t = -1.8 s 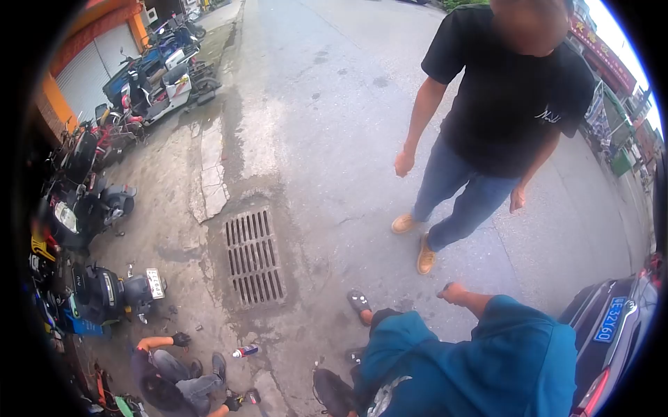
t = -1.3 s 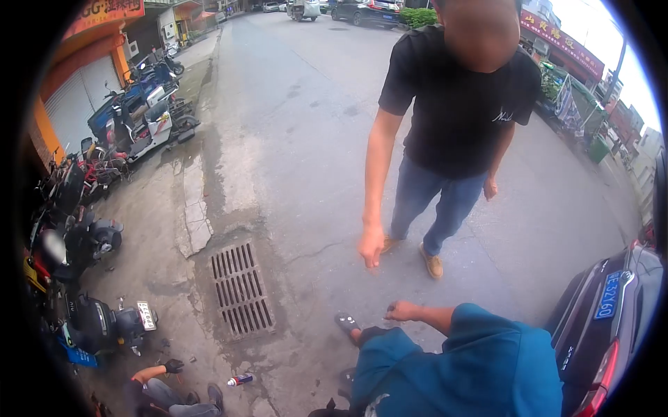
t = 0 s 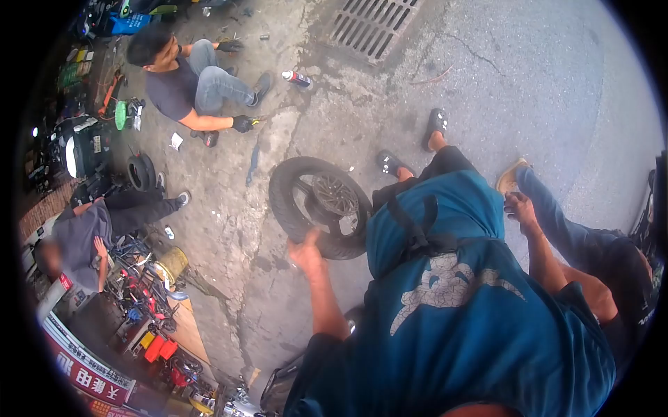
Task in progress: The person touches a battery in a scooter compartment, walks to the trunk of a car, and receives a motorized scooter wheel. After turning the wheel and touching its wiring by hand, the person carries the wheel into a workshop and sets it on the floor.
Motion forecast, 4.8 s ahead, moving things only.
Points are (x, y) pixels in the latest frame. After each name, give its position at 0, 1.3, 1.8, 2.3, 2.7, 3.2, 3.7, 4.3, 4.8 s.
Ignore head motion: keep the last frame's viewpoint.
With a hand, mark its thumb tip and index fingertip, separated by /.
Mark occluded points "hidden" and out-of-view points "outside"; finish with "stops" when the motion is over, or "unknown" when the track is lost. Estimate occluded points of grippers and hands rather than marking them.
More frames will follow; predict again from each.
scooter hub-motor wheel with black tire: (322, 207) (326, 205) (337, 194) (373, 147) (357, 55) outside outside outside outside
left hand: (317, 229)/(299, 222) (323, 232)/(301, 223) (334, 218)/(307, 215) (374, 164)/(353, 166) (376, 73)/(358, 79) outside outside outside outside
right hand: (509, 195)/(507, 197) (509, 190)/(507, 193) (523, 175)/(521, 179) (574, 79)/(573, 83) outside outside unknown

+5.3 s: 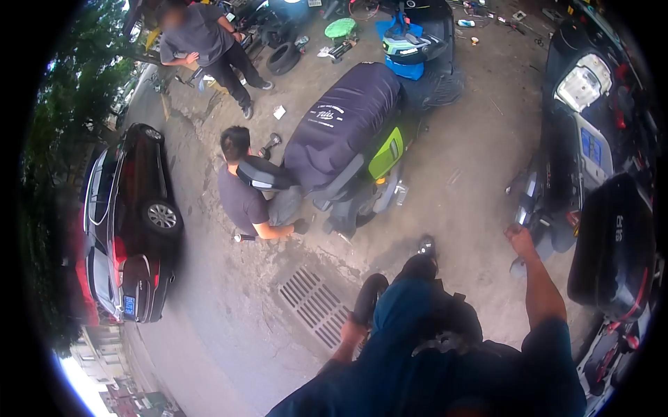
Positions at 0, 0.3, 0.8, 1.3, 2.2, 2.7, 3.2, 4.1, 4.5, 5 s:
scooter hub-motor wheel with black tire: (368, 300) (382, 273) (411, 212) (438, 147) hidden hidden hidden outside outside outside
left hand: (369, 325)/(354, 315) (381, 296)/(367, 287) (427, 221)/(407, 214) (451, 146)/(440, 147) (462, 19)/(458, 21) (459, 0)/(455, 2) outside outside outside outside
right hand: (507, 233)/(507, 233) (523, 229)/(522, 228) (537, 142)/(537, 146) (528, 14)/(532, 20) (510, 21)/(512, 26) (522, 20)/(523, 23) (531, 19)/(531, 21) outside outside outside

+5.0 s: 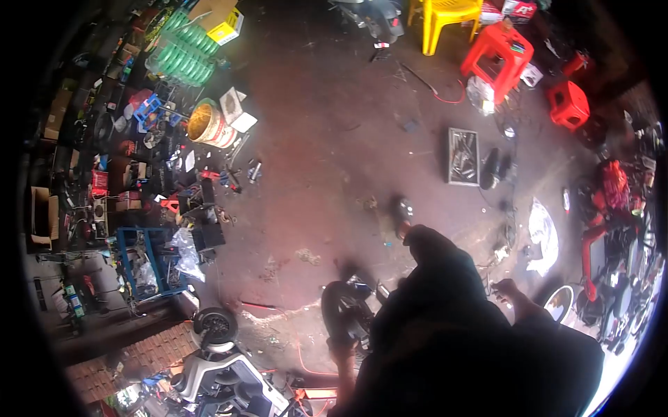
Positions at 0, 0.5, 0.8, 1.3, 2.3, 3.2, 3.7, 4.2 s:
scooter hub-motor wheel with black tire: (345, 312) (316, 276) (289, 243) (273, 216) (282, 187) (290, 184) stops
left hand: (356, 340)/(343, 336) (309, 282)/(299, 281) (275, 242)/(262, 246) (258, 206)/(254, 215) (267, 164)/(266, 178) (283, 164)/(284, 170) (273, 120)/(279, 119) (303, 79)/(310, 80)
right hand: (491, 284)/(494, 290) (404, 74)/(407, 74) (332, 101)/(336, 99) (276, 139)/(270, 134) (267, 133)/(262, 136) (282, 126)/(286, 126) (239, 107)/(244, 109) (245, 112)/(243, 119)

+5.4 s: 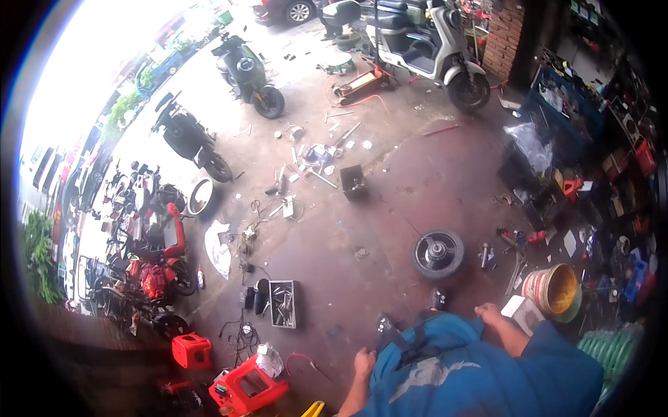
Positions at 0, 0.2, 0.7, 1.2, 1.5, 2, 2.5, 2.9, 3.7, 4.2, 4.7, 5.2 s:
left hand: (373, 352)/(370, 351) (366, 350)/(364, 350) (363, 354)/(363, 356) (373, 354)/(371, 356) (373, 353)/(370, 355) (383, 376)/(375, 367) (387, 407)/(382, 398) outside (412, 383)/(412, 378) (407, 356)/(402, 356) (382, 344)/(381, 343) (372, 330)/(369, 330)
right hand: (475, 309)/(477, 312) (485, 305)/(486, 309) (489, 307)/(489, 309) (480, 295)/(480, 298) (484, 307)/(486, 309) (490, 354)/(485, 356) (496, 373)/(491, 372) (514, 382)/(510, 385) (505, 320)/(500, 321) (489, 299)/(489, 296) (486, 323)/(486, 324) (483, 351)/(479, 352)

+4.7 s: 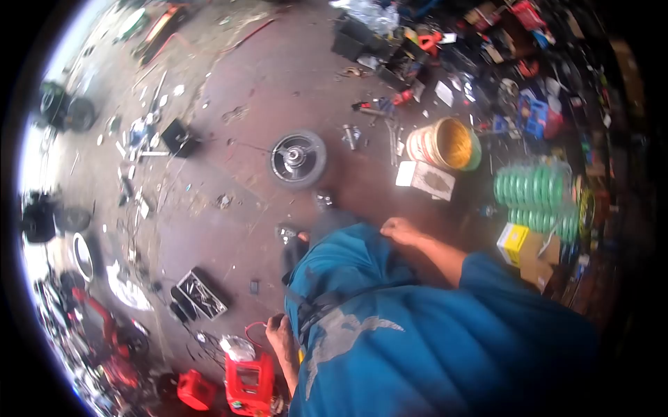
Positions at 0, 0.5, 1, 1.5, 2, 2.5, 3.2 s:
left hand: (286, 317)/(285, 314) (269, 304)/(268, 302) (318, 304)/(316, 304) (266, 266)/(266, 267) (275, 72)/(266, 79) (276, 54)/(273, 62) outside
right hand: (381, 231)/(383, 229) (397, 257)/(394, 258) (412, 183)/(412, 187) (408, 192)/(408, 190) (405, 103)/(405, 107) outside (353, 3)/(351, 4)

